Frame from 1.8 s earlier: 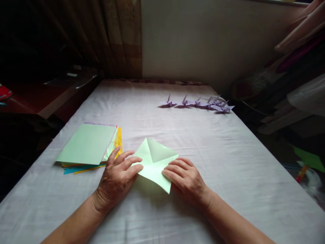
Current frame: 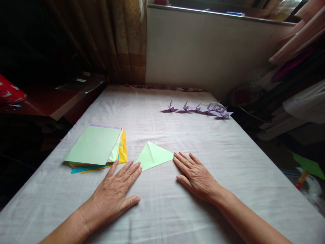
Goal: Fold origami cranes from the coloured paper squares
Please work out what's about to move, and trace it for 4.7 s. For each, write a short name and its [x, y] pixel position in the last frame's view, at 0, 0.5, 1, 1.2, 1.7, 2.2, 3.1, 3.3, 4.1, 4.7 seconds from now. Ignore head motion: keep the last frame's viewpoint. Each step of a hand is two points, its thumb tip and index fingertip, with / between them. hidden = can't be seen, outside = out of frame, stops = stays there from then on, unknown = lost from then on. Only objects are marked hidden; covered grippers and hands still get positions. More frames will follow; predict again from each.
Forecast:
light green origami paper square: [152, 157] [152, 156] [158, 161] [155, 163] [161, 167] [159, 166] [158, 162] [157, 162] stops
left hand: [138, 198]/[143, 171] [144, 167]/[141, 151] [144, 170]/[149, 169] [141, 170]/[148, 171] [146, 173]/[153, 171] [142, 175]/[150, 174] [141, 166]/[141, 148] [143, 167]/[147, 152] [160, 197]/[164, 172] [160, 195]/[165, 171]
right hand: [176, 175]/[170, 159] [177, 170]/[174, 156] [177, 171]/[179, 152] [171, 182]/[177, 166] [180, 174]/[175, 176] [181, 180]/[176, 180] [173, 165]/[173, 163] [173, 164]/[175, 149] [171, 164]/[171, 165] [171, 165]/[171, 166]

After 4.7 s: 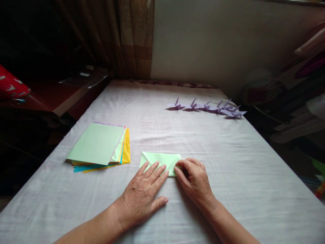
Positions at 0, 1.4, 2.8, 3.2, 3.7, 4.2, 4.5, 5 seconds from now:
light green origami paper square: [160, 162] [160, 163] [160, 166] [166, 164] [165, 169] [172, 161] [172, 156] [160, 166]
left hand: [165, 199]/[170, 174] [168, 200]/[171, 177] [144, 189]/[141, 181] [155, 165]/[156, 148] [155, 163]/[159, 156] [152, 163]/[155, 166] [146, 157]/[150, 160] [139, 176]/[152, 175]
right hand: [178, 167]/[177, 169] [175, 184]/[172, 164] [180, 199]/[176, 173] [181, 163]/[180, 150] [179, 163]/[178, 152] [185, 170]/[178, 154] [195, 164]/[189, 166] [181, 178]/[172, 176]

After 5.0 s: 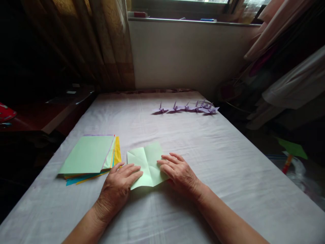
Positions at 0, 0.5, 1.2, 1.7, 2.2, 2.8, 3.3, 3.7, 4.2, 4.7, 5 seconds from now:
light green origami paper square: [148, 165] [145, 160] [144, 156] [144, 156] [144, 156] [144, 156] [144, 156] stops
left hand: [130, 178]/[143, 175] [133, 165]/[131, 153] [155, 187]/[154, 164] [155, 187]/[154, 162] [155, 186]/[154, 162] [155, 186]/[154, 163] [154, 186]/[154, 163] [153, 186]/[155, 167] [133, 192]/[135, 172] [124, 185]/[126, 171] [131, 171]/[128, 157]
right hand: [169, 173]/[160, 172] [164, 160]/[164, 165] [160, 157]/[161, 149] [160, 157]/[160, 155] [159, 158]/[160, 157] [157, 161]/[159, 157] [161, 161]/[162, 154] [164, 160]/[165, 155] stops

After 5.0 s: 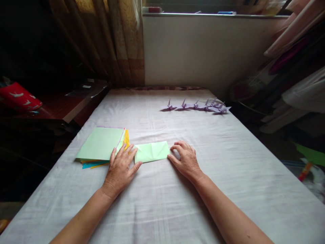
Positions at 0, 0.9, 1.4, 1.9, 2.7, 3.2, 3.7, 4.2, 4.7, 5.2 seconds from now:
light green origami paper square: [152, 152] [151, 154] [149, 151] [160, 152] [160, 149] stops
left hand: [139, 162]/[136, 149] [140, 162]/[141, 159] [141, 166]/[151, 164] [156, 172]/[157, 163] [157, 165]/[156, 162] [154, 157]/[158, 155] [164, 170]/[167, 160] stops
right hand: [170, 154]/[171, 151] [170, 154]/[170, 150] [167, 160]/[159, 153] [179, 161]/[172, 161] [178, 165]/[176, 166] [179, 162]/[181, 168] [179, 163]/[180, 166] [181, 162]/[180, 165] stops

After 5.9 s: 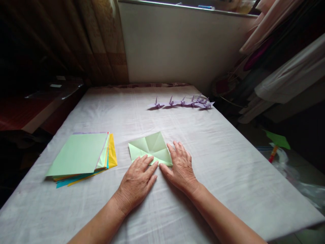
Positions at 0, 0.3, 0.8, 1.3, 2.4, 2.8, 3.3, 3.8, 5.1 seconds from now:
left hand: [155, 174]/[159, 163] [154, 174]/[158, 162] [154, 175]/[158, 163] [153, 179]/[157, 166] [159, 178]/[157, 161] [144, 160]/[143, 153] [141, 165]/[147, 158] [142, 169]/[146, 162] [145, 167]/[153, 161]
right hand: [163, 163]/[168, 145] [161, 162]/[167, 145] [173, 163]/[176, 148] [173, 163]/[175, 149] [173, 165]/[170, 155] [171, 161]/[162, 155] [170, 161]/[165, 164] [164, 148]/[163, 150] [161, 145]/[160, 142]

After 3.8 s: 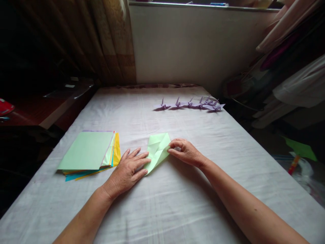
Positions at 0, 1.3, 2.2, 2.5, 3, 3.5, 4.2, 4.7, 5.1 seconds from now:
left hand: [145, 170]/[150, 163] [148, 168]/[156, 162] [153, 170]/[158, 162] [155, 172]/[159, 162] [156, 173]/[159, 163] [155, 175]/[159, 164] [139, 192]/[146, 179] [140, 187]/[146, 178] [140, 187]/[146, 178]
right hand: [168, 150]/[167, 152] [165, 147]/[164, 144] [165, 147]/[166, 147] [165, 148]/[166, 150] [169, 149]/[172, 146] [159, 163]/[153, 151] [158, 167]/[154, 151] [148, 165]/[144, 150] [146, 163]/[145, 147]

